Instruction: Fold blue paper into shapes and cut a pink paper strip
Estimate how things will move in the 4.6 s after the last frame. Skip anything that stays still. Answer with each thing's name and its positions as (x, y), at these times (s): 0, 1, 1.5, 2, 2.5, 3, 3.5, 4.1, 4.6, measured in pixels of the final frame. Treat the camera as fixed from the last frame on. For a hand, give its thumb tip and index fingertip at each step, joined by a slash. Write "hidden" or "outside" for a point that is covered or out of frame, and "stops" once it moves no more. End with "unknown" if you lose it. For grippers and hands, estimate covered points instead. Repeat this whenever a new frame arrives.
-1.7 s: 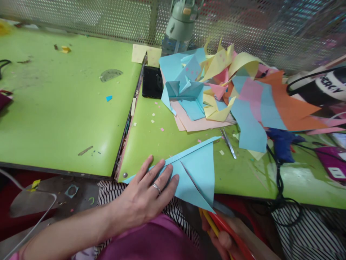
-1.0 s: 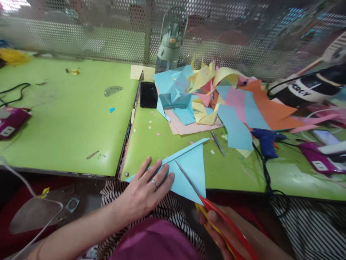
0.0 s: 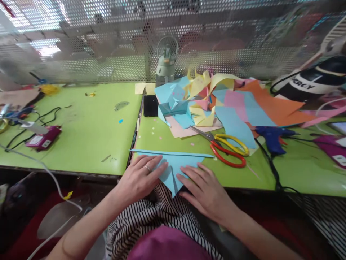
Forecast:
folded blue paper: (173, 168) (174, 165) (174, 166) (174, 166) (174, 165) (172, 164) (174, 160) stops
left hand: (158, 173)/(167, 164) (161, 166)/(170, 165) (163, 165)/(167, 163) (171, 176)/(169, 165) (166, 171)/(169, 162) (162, 178)/(168, 170) (169, 176)/(176, 169) (168, 178)/(174, 169) (167, 181)/(174, 171)
right hand: (184, 189)/(177, 177) (184, 173)/(181, 169) (183, 174)/(180, 173) (180, 175)/(180, 172) (180, 174)/(178, 166) (180, 175)/(177, 164) (190, 170)/(180, 164) (179, 181)/(178, 165) (178, 183)/(178, 165)

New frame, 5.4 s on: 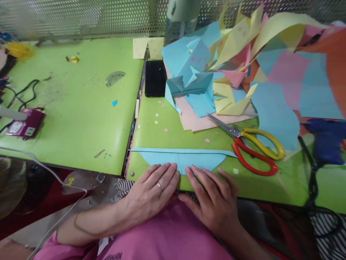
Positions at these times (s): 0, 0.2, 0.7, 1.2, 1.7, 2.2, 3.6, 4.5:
left hand: (172, 189)/(180, 174) (176, 194)/(182, 174) (177, 195)/(181, 170) (178, 197)/(180, 169) (179, 205)/(183, 172) (178, 204)/(182, 171) (159, 195)/(159, 166) (174, 203)/(178, 172)
right hand: (180, 189)/(185, 169) (183, 186)/(184, 169) (180, 187)/(185, 169) (180, 185)/(185, 168) (180, 186)/(185, 169) (187, 193)/(191, 168) (172, 195)/(172, 174) (186, 188)/(188, 172)

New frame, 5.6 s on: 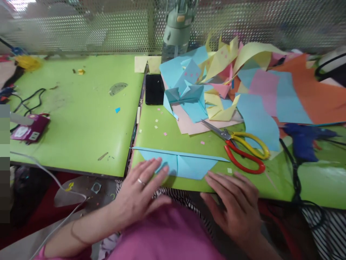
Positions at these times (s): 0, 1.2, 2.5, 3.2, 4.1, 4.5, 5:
folded blue paper: (178, 164) (178, 163) (176, 160) (176, 164) (181, 118) (177, 133) (186, 130)
left hand: (168, 195)/(167, 167) (169, 195)/(170, 173) (181, 203)/(178, 176) (161, 195)/(157, 170) (167, 130)/(165, 128) (166, 132)/(169, 132) (155, 129)/(164, 126)
right hand: (204, 188)/(203, 177) (175, 194)/(172, 175) (175, 194)/(172, 167) (186, 187)/(190, 168) (253, 143)/(287, 103) (196, 139)/(191, 144) (194, 129)/(193, 136)

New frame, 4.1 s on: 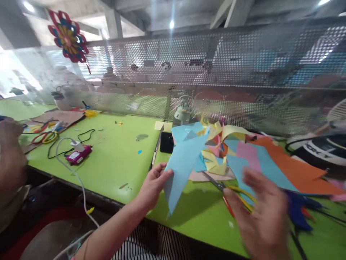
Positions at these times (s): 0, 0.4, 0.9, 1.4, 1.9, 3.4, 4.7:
folded blue paper: (182, 165) (180, 175) (186, 175) (183, 181) (176, 171) (181, 199) (173, 210)
left hand: (174, 170)/(172, 170) (174, 172)/(175, 174) (166, 169)/(171, 169) (171, 176)/(168, 183) (169, 176)/(167, 175) (165, 191)/(172, 176) (147, 218)/(151, 202)
right hand: (220, 185)/(232, 167) (192, 181)/(190, 186) (190, 174)/(191, 181) (190, 178)/(190, 184) (192, 172)/(188, 175) (191, 228)/(190, 210) (183, 222)/(179, 222)

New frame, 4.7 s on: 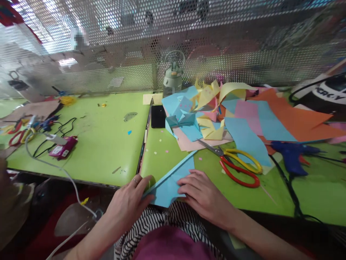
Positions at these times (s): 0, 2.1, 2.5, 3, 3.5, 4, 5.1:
folded blue paper: (172, 182) (168, 180) (173, 168) (169, 166) (171, 163) (171, 163) (172, 171)
left hand: (147, 192)/(150, 178) (152, 203)/(151, 185) (153, 197)/(153, 177) (161, 181)/(161, 164) (162, 175)/(165, 165) (167, 180)/(166, 169) (169, 182)/(174, 173)

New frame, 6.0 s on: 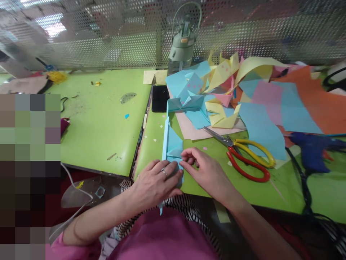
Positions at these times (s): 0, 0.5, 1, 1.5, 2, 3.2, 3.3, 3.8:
left hand: (182, 191)/(182, 171) (182, 197)/(181, 169) (184, 197)/(177, 163) (182, 194)/(175, 164) (181, 193)/(171, 162) (169, 161)/(170, 160) (169, 161)/(171, 161) (168, 160)/(175, 158)
right hand: (182, 159)/(182, 158) (182, 162)/(179, 162) (188, 169)/(180, 165) (179, 161)/(180, 161) (179, 161)/(180, 163) (179, 165)/(176, 165) (179, 165)/(177, 163) (183, 166)/(179, 165)

